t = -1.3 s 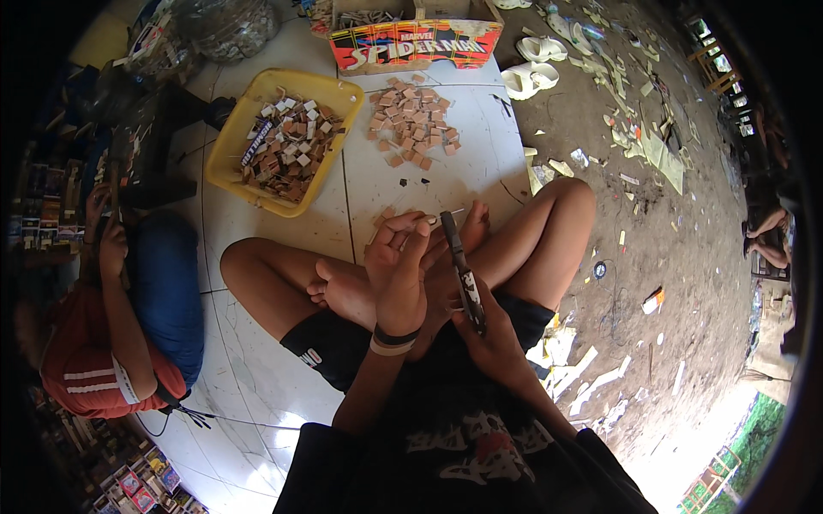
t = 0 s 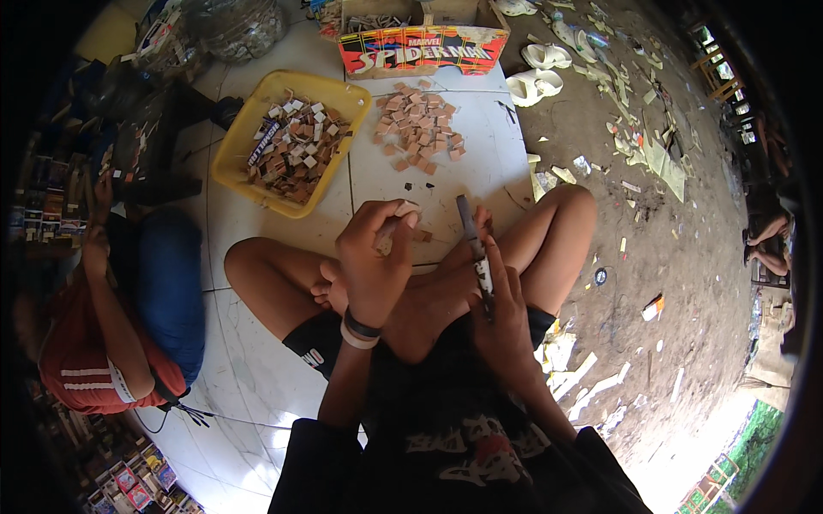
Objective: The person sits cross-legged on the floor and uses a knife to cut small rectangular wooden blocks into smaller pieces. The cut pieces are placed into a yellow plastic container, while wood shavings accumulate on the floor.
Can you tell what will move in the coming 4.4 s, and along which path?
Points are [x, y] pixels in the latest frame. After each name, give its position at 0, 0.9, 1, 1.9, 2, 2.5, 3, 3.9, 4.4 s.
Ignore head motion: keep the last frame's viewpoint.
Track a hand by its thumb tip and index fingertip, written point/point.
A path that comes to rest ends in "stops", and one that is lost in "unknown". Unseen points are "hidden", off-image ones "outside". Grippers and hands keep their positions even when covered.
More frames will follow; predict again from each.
metal pliers with worn handles: [478, 254] [471, 273] [471, 273] [461, 284] [467, 281] [472, 278] [473, 278] [456, 309] [491, 277]
small wooden square with wire: [406, 211] [410, 217] [410, 218] [416, 209] [426, 204] [434, 215] [445, 230] [423, 272] hidden
left hand: [412, 218]/[409, 207] [417, 227]/[418, 226] [416, 227]/[418, 226] [429, 222]/[429, 206] [424, 215]/[425, 205] [428, 219]/[427, 212] [440, 231]/[438, 223] [418, 274]/[418, 265] [409, 220]/[401, 210]
right hand: [475, 300]/[490, 240] [473, 315]/[476, 256] [473, 317]/[476, 258] [484, 344]/[452, 287] [485, 340]/[454, 288] [475, 322]/[467, 289] [478, 324]/[469, 286] [448, 353]/[451, 334] [481, 314]/[484, 297]

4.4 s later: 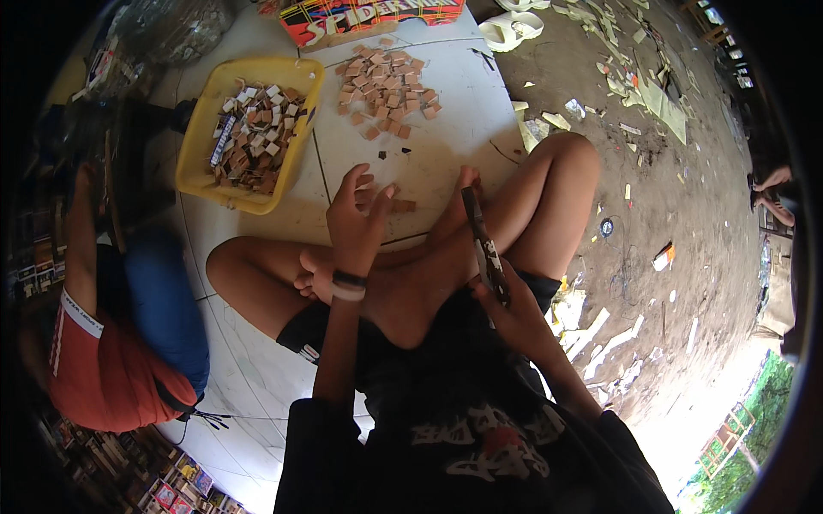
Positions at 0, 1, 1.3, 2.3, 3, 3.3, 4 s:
metal pliers with worn handles: [485, 244] [452, 259] [450, 259] [460, 238] [452, 256] stops
small wooden square with wire: hidden [400, 214] [400, 217] [370, 205] stops
left hand: [386, 193]/[377, 182] [397, 225]/[404, 205] [398, 226]/[404, 206] [375, 208]/[374, 200] [373, 209]/[385, 223] [376, 210]/[388, 218] [385, 212]/[388, 201]
right hand: [477, 287]/[480, 267] [456, 307]/[456, 272] [455, 308]/[457, 272] [463, 288]/[465, 234] [463, 305]/[457, 247] stops

